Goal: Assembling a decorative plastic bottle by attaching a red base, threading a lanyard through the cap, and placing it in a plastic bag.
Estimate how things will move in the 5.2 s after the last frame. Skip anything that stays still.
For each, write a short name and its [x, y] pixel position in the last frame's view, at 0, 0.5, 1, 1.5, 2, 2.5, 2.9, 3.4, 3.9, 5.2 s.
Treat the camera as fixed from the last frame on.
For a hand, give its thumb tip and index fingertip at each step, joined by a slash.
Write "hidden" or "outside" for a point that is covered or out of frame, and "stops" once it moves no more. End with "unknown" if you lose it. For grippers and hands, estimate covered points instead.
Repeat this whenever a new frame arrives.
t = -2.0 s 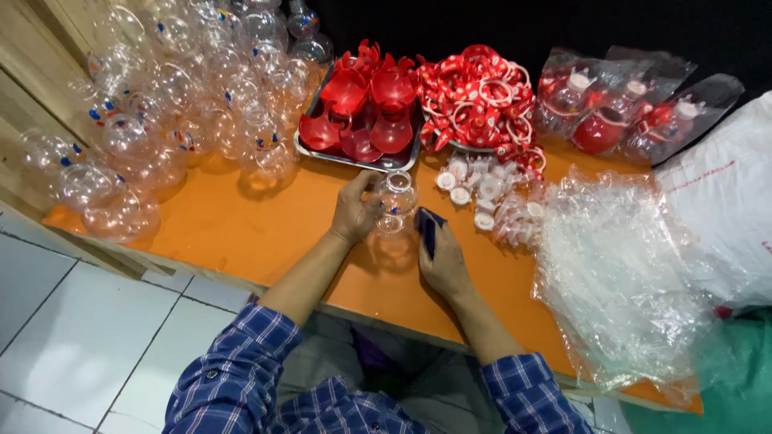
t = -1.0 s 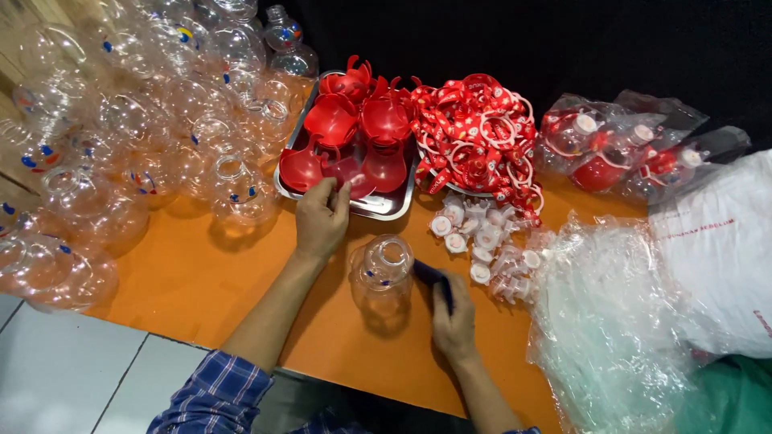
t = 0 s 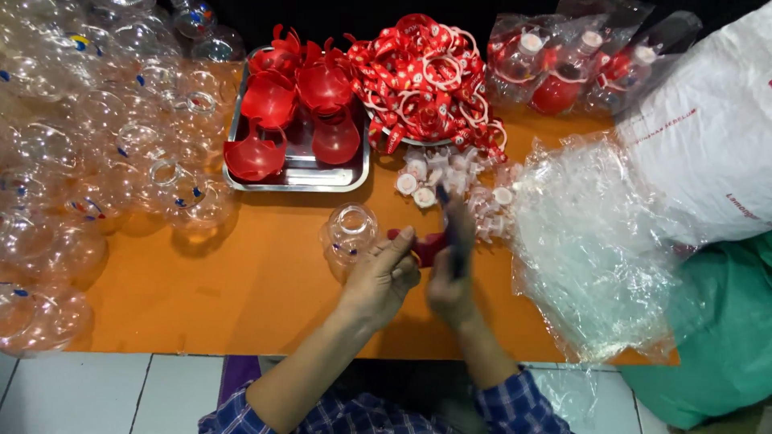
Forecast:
red plastic bottle base: [422, 247] [468, 249] [418, 262] [418, 277] [419, 291] [422, 286] [418, 276] [426, 277] [419, 281] [437, 291]
dark blue cloth: [454, 235] [503, 234] [425, 277] [423, 276] [433, 284] [430, 281] [425, 277] [451, 264] [427, 279] [456, 287]
left hand: [409, 224]/[406, 252] [454, 287]/[421, 245] [417, 243]/[453, 239] [392, 252]/[441, 269] [415, 274]/[439, 311] [425, 242]/[462, 266] [394, 223]/[452, 247] [403, 220]/[446, 243] [407, 240]/[430, 262] [425, 255]/[434, 251]
right hand: [446, 250]/[443, 223] [491, 226]/[479, 241] [462, 263]/[458, 245] [426, 283]/[408, 261] [431, 310]/[421, 275] [418, 309]/[418, 271] [417, 299]/[419, 261] [435, 289]/[434, 253] [425, 308]/[434, 268] [457, 292]/[452, 279]

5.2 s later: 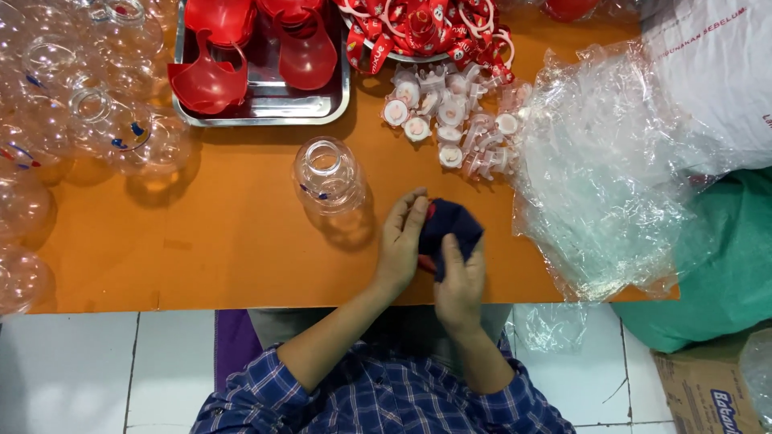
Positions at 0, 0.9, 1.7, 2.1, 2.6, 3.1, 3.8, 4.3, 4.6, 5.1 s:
red plastic bottle base: [429, 235] [409, 233] [406, 239] [410, 248] [407, 246] [396, 213] [388, 197] [393, 195] [393, 192] [387, 190]
dark blue cloth: [450, 233] [411, 231] [410, 236] [410, 248] [411, 234] [396, 214] [400, 174] [406, 154] [407, 160] [387, 178]
left hand: [415, 197]/[425, 192] [397, 183]/[420, 210] [391, 197]/[418, 214] [397, 200]/[418, 220] [399, 195]/[415, 223] [391, 160]/[421, 180] [388, 155]/[399, 157] [377, 149]/[393, 153] [372, 147]/[392, 152] [367, 152]/[385, 159]
right hand: [451, 237]/[445, 223] [408, 248]/[402, 238] [409, 253]/[409, 242] [399, 257]/[402, 247] [414, 250]/[412, 239] [390, 228]/[390, 226] [397, 198]/[403, 174] [412, 166]/[416, 157] [418, 169]/[415, 159] [386, 181]/[380, 171]

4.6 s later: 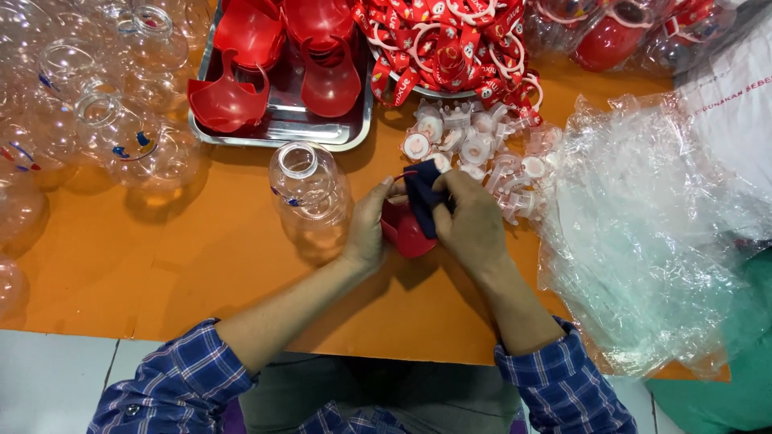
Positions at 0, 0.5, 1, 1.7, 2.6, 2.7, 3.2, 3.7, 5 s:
dark blue cloth: [425, 194] [402, 211] [403, 214] [402, 210] [398, 221] [396, 240] [393, 232] [422, 192] [416, 207]
left hand: [388, 177]/[409, 184] [382, 182]/[401, 191] [381, 186]/[401, 192] [387, 185]/[400, 197] [386, 193]/[405, 197] [387, 187]/[416, 189] [384, 183]/[415, 187] [382, 183]/[406, 193] [379, 183]/[401, 189]
right hand: [436, 205]/[434, 193] [400, 214]/[395, 203] [412, 226]/[403, 210] [400, 211]/[394, 204] [385, 227]/[381, 217] [393, 251]/[381, 234] [383, 247]/[376, 234] [424, 208]/[426, 198] [419, 225]/[421, 210]

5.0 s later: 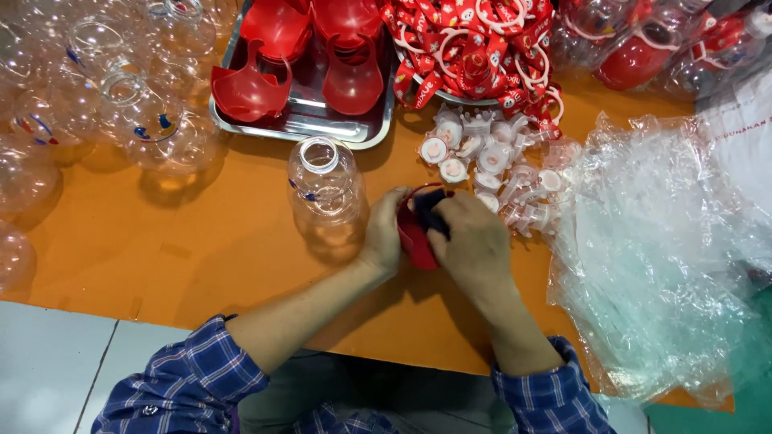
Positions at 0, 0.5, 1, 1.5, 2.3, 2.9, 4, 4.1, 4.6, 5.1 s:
dark blue cloth: [432, 211] [415, 220] [412, 221] [414, 228] [418, 214] [419, 212] [422, 212] [414, 212] [432, 212] [413, 232]
right hand: [434, 229]/[437, 214] [407, 231]/[404, 222] [410, 242]/[397, 233] [411, 230]/[396, 223] [410, 219]/[406, 213] [411, 219]/[414, 220] [423, 192]/[419, 208] [409, 201]/[410, 214] [433, 225]/[432, 209] [414, 257]/[403, 249]

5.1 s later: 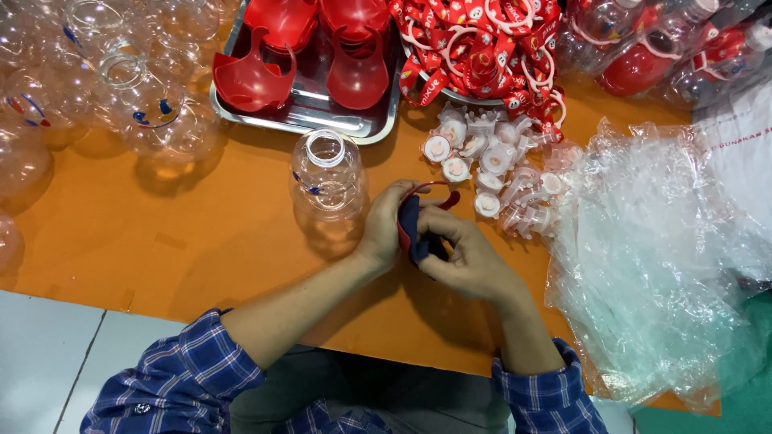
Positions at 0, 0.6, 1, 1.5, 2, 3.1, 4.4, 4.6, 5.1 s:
red plastic bottle base: [411, 224] [415, 229] [419, 232] [419, 231] [418, 232] [445, 220] [411, 197] [413, 199] [416, 206]
dark blue cloth: [417, 230] [424, 217] [438, 203] [432, 212] [425, 218] [485, 218] [419, 191] [404, 194] [428, 182]
left hand: [410, 181]/[431, 183] [404, 181]/[419, 192] [408, 185]/[427, 200] [406, 184]/[424, 190] [406, 188]/[421, 191] [427, 174]/[431, 203] [403, 177]/[416, 188] [385, 167]/[412, 179] [383, 168]/[421, 187]
right hand: [418, 255]/[407, 247] [430, 244]/[420, 212] [427, 196]/[432, 193] [437, 236]/[425, 215] [435, 245]/[419, 225] [440, 228]/[438, 198] [416, 221]/[417, 169] [407, 225]/[409, 173] [421, 209]/[422, 167]

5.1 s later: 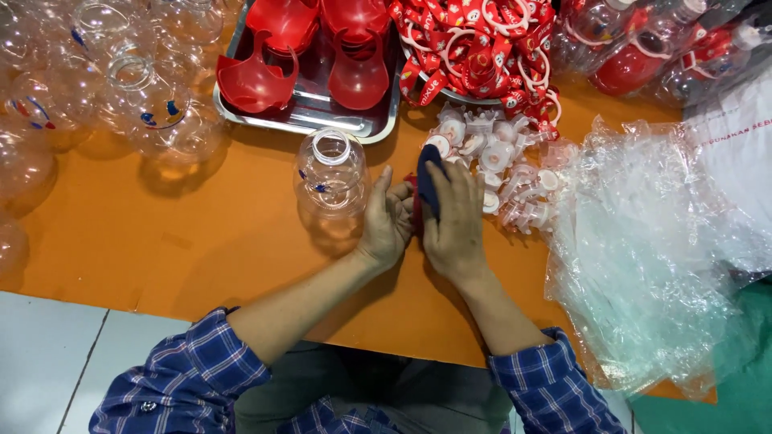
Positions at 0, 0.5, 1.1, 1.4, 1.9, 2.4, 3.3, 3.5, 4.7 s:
red plastic bottle base: [419, 204] [423, 208] [441, 205] [419, 224] [434, 226] [422, 215] [402, 195] [399, 194] [434, 229]
dark blue cloth: [431, 180] [432, 181] [414, 207] [432, 196] [444, 191] [415, 189] [417, 187] [414, 185] [481, 196]
left hand: [386, 166]/[423, 185] [381, 166]/[420, 185] [370, 163]/[423, 175] [388, 175]/[424, 184] [443, 249]/[436, 222] [399, 189]/[429, 174] [377, 167]/[404, 165] [382, 169]/[407, 164] [413, 176]/[435, 213]
right hand: [424, 206]/[424, 165] [427, 204]/[431, 166] [416, 235]/[400, 195] [434, 218]/[429, 180] [459, 206]/[432, 191] [409, 224]/[398, 178] [411, 216]/[407, 177] [414, 213]/[404, 175] [480, 195]/[465, 190]

